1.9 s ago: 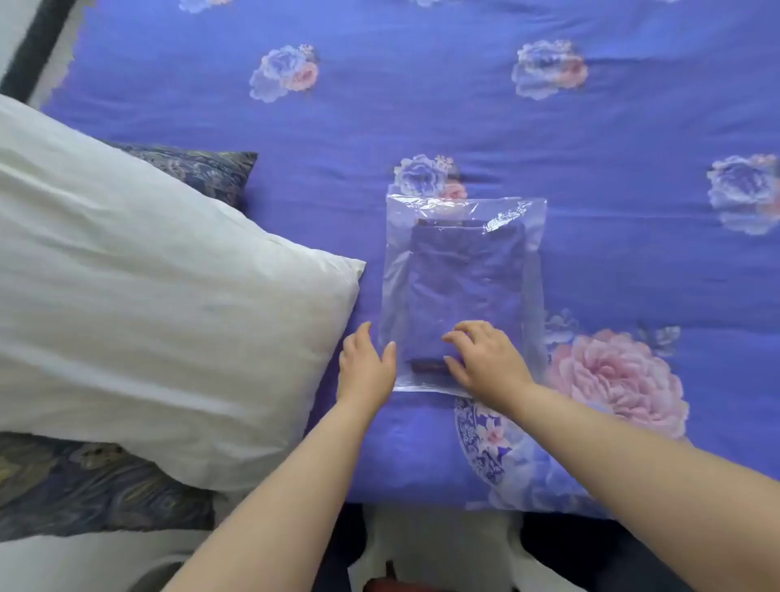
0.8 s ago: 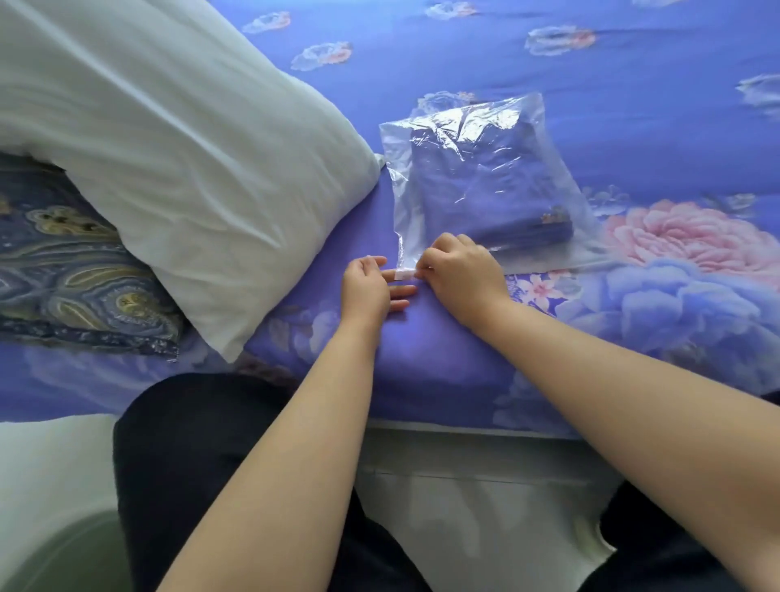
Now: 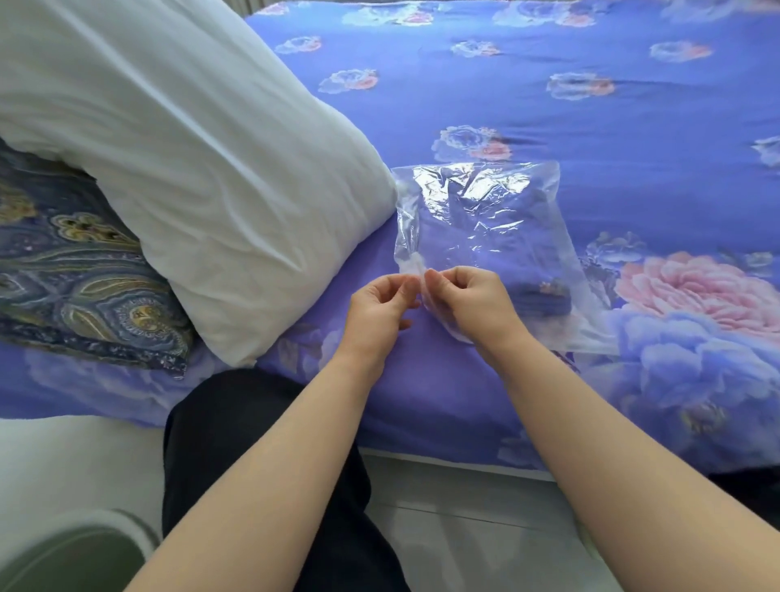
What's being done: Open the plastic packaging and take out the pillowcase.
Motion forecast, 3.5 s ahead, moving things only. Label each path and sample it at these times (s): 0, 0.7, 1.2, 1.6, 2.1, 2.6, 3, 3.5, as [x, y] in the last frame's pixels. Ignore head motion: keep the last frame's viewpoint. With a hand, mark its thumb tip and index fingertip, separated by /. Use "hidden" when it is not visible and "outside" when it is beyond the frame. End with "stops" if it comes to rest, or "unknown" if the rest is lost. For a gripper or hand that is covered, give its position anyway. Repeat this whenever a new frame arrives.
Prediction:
clear plastic packaging bag: [500, 250] [483, 252] [484, 252] [483, 254] [484, 250] [480, 253] [483, 253] [484, 258]
left hand: [418, 280]/[423, 283] [407, 282]/[408, 287] [412, 297]/[412, 299] [400, 297]/[395, 304] [389, 285]/[391, 292] [399, 315]/[392, 294] [388, 315]/[396, 286] [417, 301]/[419, 299]
right hand: [423, 272]/[427, 294] [420, 272]/[424, 283] [421, 283]/[423, 292] [419, 294]/[423, 300] [437, 267]/[435, 263] [462, 299]/[464, 287] [505, 322]/[512, 317] [513, 337]/[549, 316]

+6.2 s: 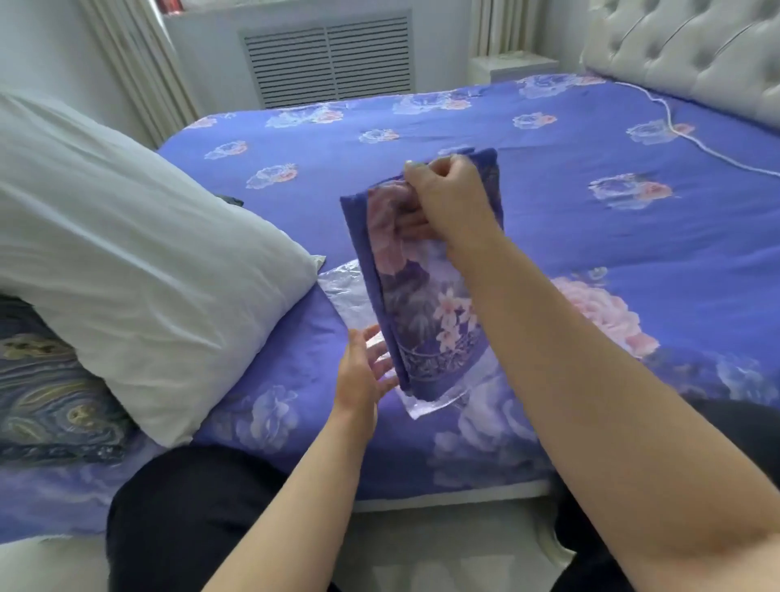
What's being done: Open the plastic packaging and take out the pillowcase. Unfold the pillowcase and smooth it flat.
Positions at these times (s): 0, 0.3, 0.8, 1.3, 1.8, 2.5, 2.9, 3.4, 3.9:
clear plastic packaging bag: [363, 311] [431, 299] [432, 308] [444, 304] [459, 327] [449, 347] [449, 349] [657, 263] [652, 277]
purple floral pillowcase: [424, 281] [390, 303] [409, 300] [410, 304] [377, 307] [408, 310] stops
second folded purple floral pillowcase: hidden [407, 362] [424, 325] [424, 325] [424, 325] [440, 346] [451, 359] [667, 242] [756, 260]
left hand: [361, 326]/[389, 330] [378, 337]/[371, 345] [380, 337]/[379, 318] [382, 321]/[361, 332] [322, 312]/[332, 306] [369, 315]/[384, 311] [378, 329]/[376, 333] [381, 314]/[385, 306] [448, 340]/[433, 328]
right hand: [399, 167]/[413, 182] [397, 318]/[415, 326] [455, 279]/[465, 290] [465, 256]/[481, 272] [447, 297]/[474, 324] [461, 298]/[480, 310] [473, 299]/[493, 312] [632, 272]/[634, 288] [460, 310]/[465, 325]

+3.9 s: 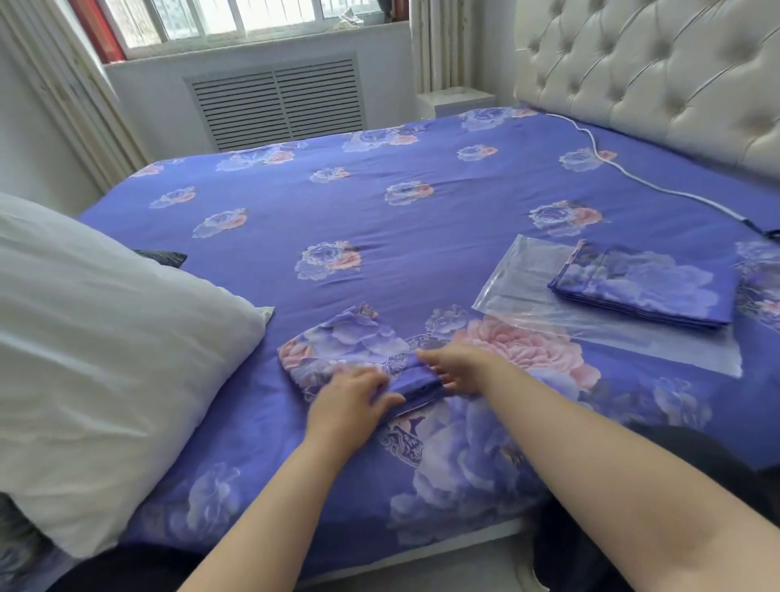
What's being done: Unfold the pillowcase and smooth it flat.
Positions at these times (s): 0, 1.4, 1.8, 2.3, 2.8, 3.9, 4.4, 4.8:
purple floral pillowcase: [360, 360] [240, 393] [153, 430] hidden hidden [225, 540] [327, 327] [337, 339]
left hand: [397, 393]/[382, 380] [206, 321]/[205, 316] [70, 270]/[99, 282] outside outside [105, 223]/[111, 243] [262, 250]/[222, 209] [269, 276]/[275, 257]
right hand: [409, 357]/[417, 371] [398, 305]/[410, 304] [409, 221]/[400, 226] [553, 161]/[534, 160] [498, 69]/outside [424, 184]/[484, 131] [426, 229]/[446, 184] [416, 266]/[426, 231]

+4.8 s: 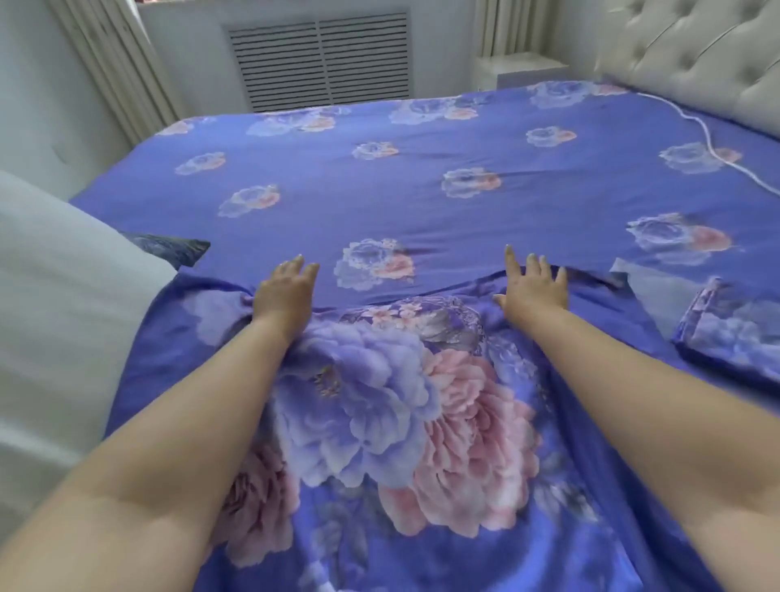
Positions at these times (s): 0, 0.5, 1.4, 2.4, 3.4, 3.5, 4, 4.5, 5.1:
purple floral pillowcase: [408, 433] [423, 484] [411, 555] outside stops
white pillow: [55, 330] [55, 330] [55, 330] outside outside outside [218, 281] [376, 363] [362, 391]
left hand: [306, 291]/[315, 265] [408, 462]/[380, 391] [326, 474]/[322, 446] outside outside outside [7, 339]/outside [242, 310]/[228, 309] [255, 468]/[273, 451]
right hand: [493, 294]/[510, 250] [451, 444]/[486, 381] [376, 482]/[391, 452] [147, 444]/[180, 365] [151, 265]/[185, 283] [178, 250]/[181, 290] [427, 274]/[458, 301] [396, 455]/[426, 417] [380, 482]/[320, 441]

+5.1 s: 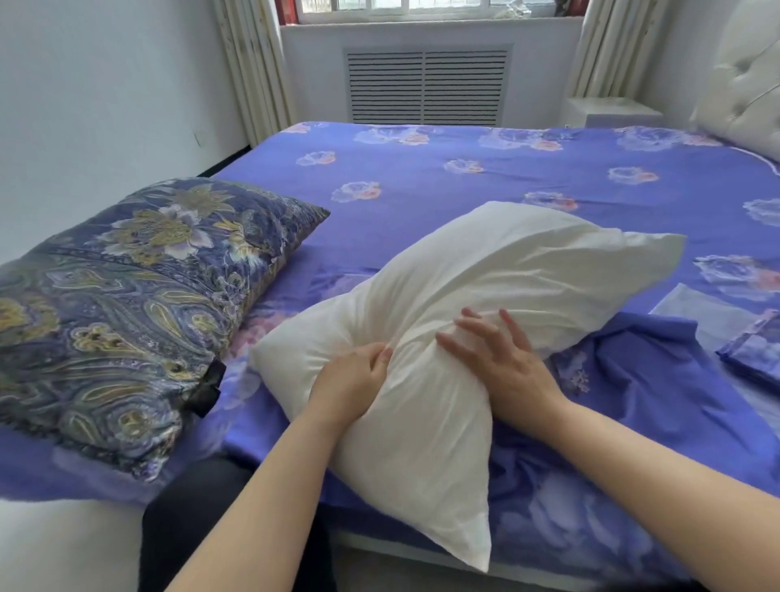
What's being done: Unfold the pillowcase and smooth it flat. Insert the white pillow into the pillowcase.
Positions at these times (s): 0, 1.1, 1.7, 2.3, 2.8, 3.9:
purple floral pillowcase: [573, 409] [573, 409] [573, 409] [444, 419] [425, 413] [438, 380]
white pillow: [445, 336] [459, 289] [682, 364] [714, 379] [760, 397] outside
left hand: [388, 344]/[392, 345] [393, 396]/[331, 332] [461, 360]/[435, 355] [561, 457]/[514, 422] [547, 374]/[485, 364] [513, 223]/[515, 225]
right hand: [469, 370]/[442, 324] [389, 326]/[402, 325] [569, 321]/[571, 310] [596, 334]/[593, 327] [599, 370]/[592, 367] [569, 418]/[546, 403]

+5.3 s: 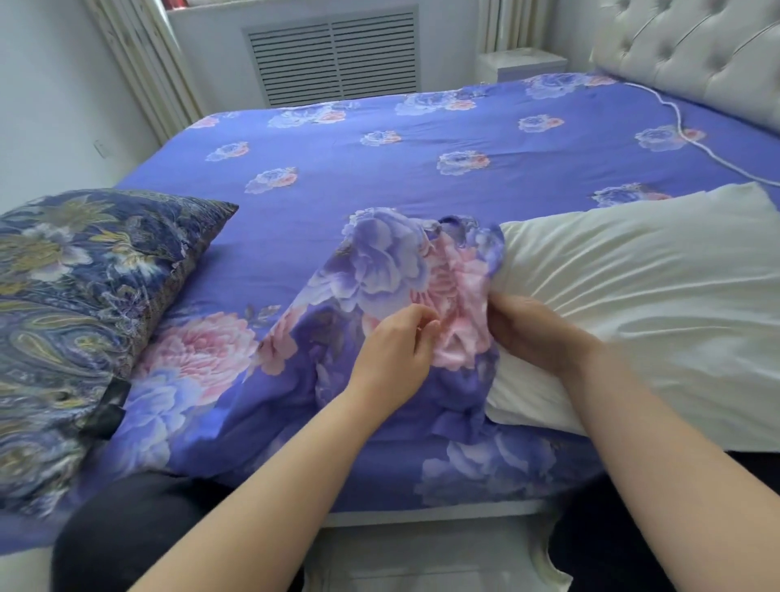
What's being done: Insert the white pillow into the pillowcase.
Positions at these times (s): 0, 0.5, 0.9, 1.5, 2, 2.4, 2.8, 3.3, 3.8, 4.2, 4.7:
purple floral pillowcase: [384, 330] [404, 325] [390, 330] [408, 339] [422, 339] [413, 339] [433, 348] [421, 349] [420, 355] [409, 346] [414, 353]
white pillow: [628, 317] [621, 343] stops
left hand: [428, 325]/[433, 324] [379, 364]/[361, 343] [341, 402]/[331, 398] [377, 411]/[364, 404] [367, 420]/[380, 412] [375, 489]/[383, 470] [391, 234]/[380, 258] [367, 277]/[353, 275] [380, 183]/[379, 213] [362, 150]/[344, 168] [422, 188]/[401, 188]
right hand: [461, 296]/[443, 303] [525, 294]/[507, 309] [437, 371]/[444, 390] [539, 340]/[536, 364] [551, 254]/[564, 269] [473, 179]/[479, 196] [533, 215]/[539, 225] [558, 216]/[554, 233] [526, 231]/[532, 237] [482, 256]/[500, 251] [505, 189]/[496, 212]

